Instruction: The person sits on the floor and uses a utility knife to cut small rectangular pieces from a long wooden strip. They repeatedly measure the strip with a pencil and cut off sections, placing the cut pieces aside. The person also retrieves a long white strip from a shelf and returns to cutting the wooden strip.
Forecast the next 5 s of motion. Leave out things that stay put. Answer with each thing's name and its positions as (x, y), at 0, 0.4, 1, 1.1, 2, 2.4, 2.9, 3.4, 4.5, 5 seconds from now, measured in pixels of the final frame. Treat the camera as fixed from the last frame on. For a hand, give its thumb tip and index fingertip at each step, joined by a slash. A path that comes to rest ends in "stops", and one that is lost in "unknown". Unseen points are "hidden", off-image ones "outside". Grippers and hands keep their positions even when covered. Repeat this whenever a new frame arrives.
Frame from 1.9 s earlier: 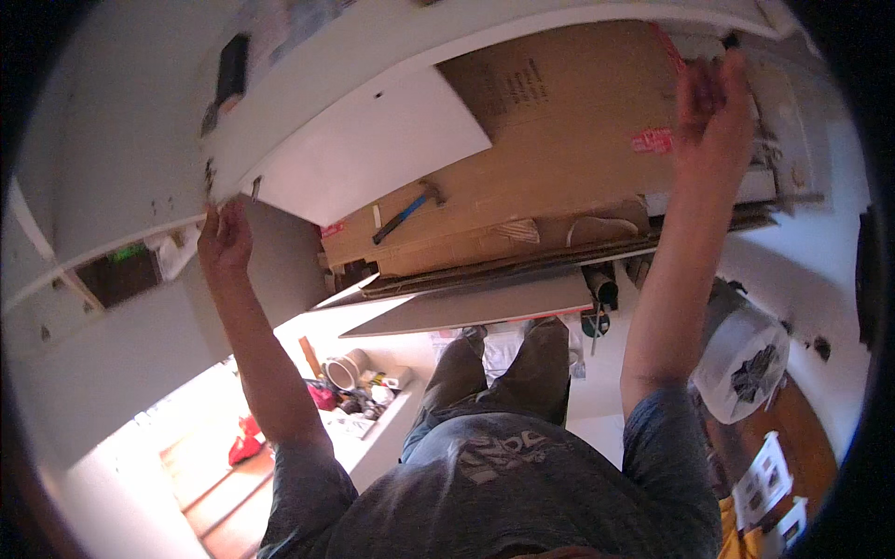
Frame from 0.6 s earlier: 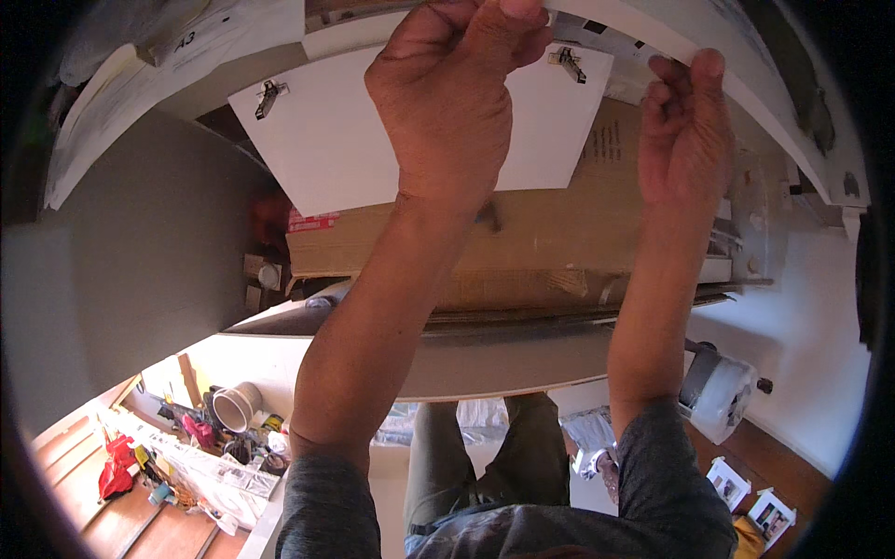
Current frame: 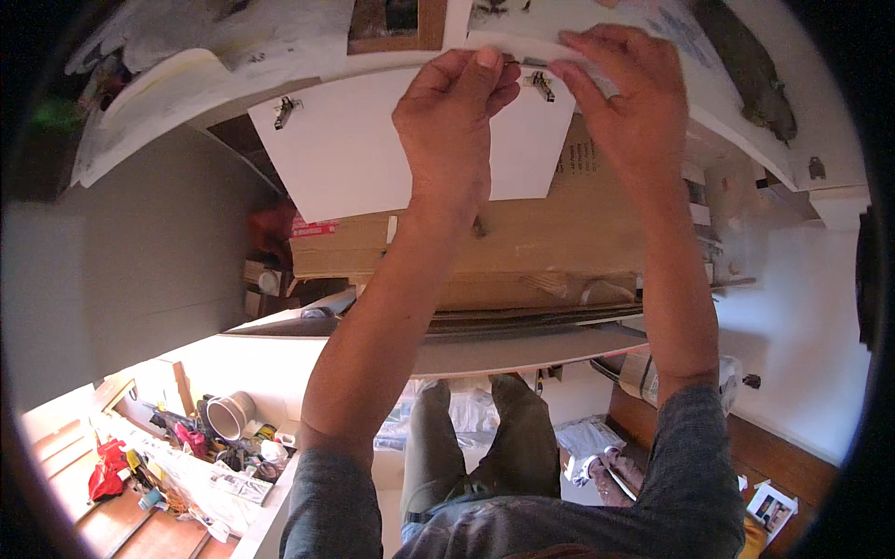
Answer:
long white edging strip: (657, 77) (685, 105) (666, 113) (664, 115) (664, 153) (675, 302) (536, 443) outside (219, 547) (244, 471)
left hand: (484, 53)/(485, 55) (482, 40)/(476, 52) (605, 73)/(582, 88) (600, 68)/(578, 85) (646, 136)/(644, 141) (686, 321)/(682, 315) (440, 495)/(438, 469) outside outside (240, 485)/(239, 485)
right hand: (560, 61)/(565, 32) (586, 85)/(589, 50) (703, 147)/(709, 171) (704, 148)/(706, 169) (749, 173)/(744, 177) (769, 235)/(765, 239) (666, 355)/(655, 345) (493, 452)/(503, 416) (212, 354)/(220, 352) (208, 433)/(209, 435)

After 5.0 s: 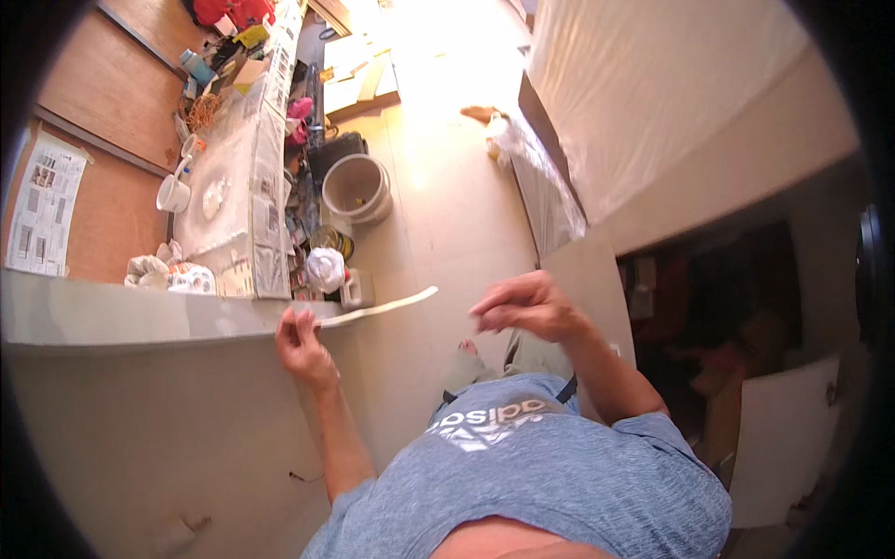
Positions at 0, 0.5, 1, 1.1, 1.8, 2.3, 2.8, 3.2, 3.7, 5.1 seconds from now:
long white edging strip: (333, 321) (262, 185) (307, 94) (306, 73) (326, 20) (350, 66) (358, 78) (356, 79) (354, 81) (409, 24)
yellow utility knife: hidden hidden (379, 50) (379, 50) (379, 50) (379, 50) (379, 50) (379, 50) (373, 54) (425, 10)
small white offcut: hidden hidden hidden hidden (371, 39) (371, 39) (373, 51) (350, 56) (341, 58) (341, 58)
left hand: (296, 315)/(290, 308) (277, 193)/(281, 193) (313, 89)/(316, 95) (313, 68)/(313, 73) (327, 20)/(327, 20) (357, 67)/(359, 60) (362, 79)/(362, 74) (362, 80)/(363, 74) (360, 81)/(360, 76) (363, 42)/(356, 37)
right hand: (495, 318)/(479, 310) (404, 4)/outside outside/(352, 1) (393, 61)/(393, 63) (410, 53)/(413, 57) (382, 61)/(386, 59) (379, 64)/(379, 62) (362, 58)/(362, 58) (382, 58)/(382, 56) (429, 21)/(430, 24)

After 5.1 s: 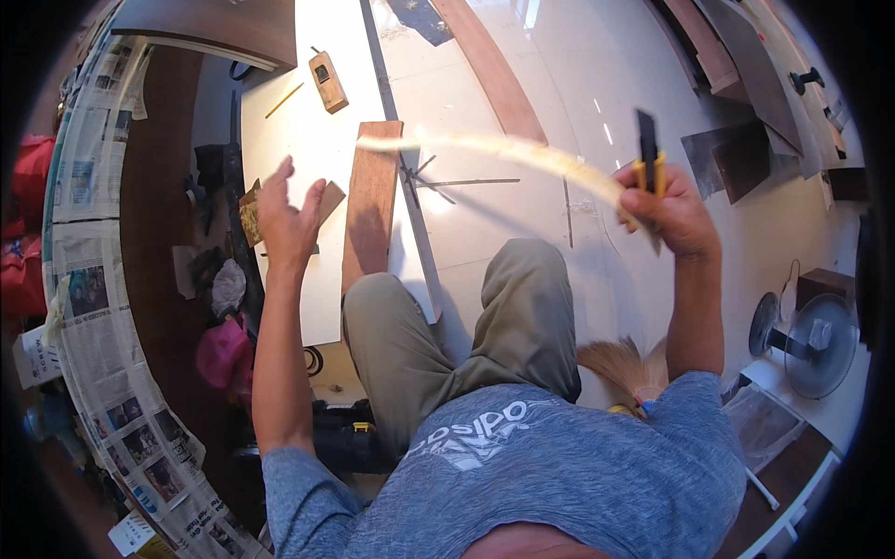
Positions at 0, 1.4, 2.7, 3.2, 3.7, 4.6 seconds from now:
long white edging strip: (517, 151) (495, 83) (650, 72) (633, 76) (599, 47) (567, 44)
yellow utility knife: (649, 165) (567, 127) (702, 119) (695, 115) (668, 92) (618, 66)
long wooden plank: (480, 50) (480, 50) (472, 31) (476, 28) (453, 33) (441, 39)
left hand: (324, 190)/(293, 167) (399, 207)/(391, 178) (518, 121)/(504, 94) (506, 158)/(543, 132) (496, 168)/(510, 161) (483, 195)/(489, 155)
right hand: (624, 197)/(612, 185) (569, 153)/(573, 155) (674, 132)/(673, 135) (667, 138)/(665, 135) (643, 121)/(641, 120) (596, 91)/(597, 88)

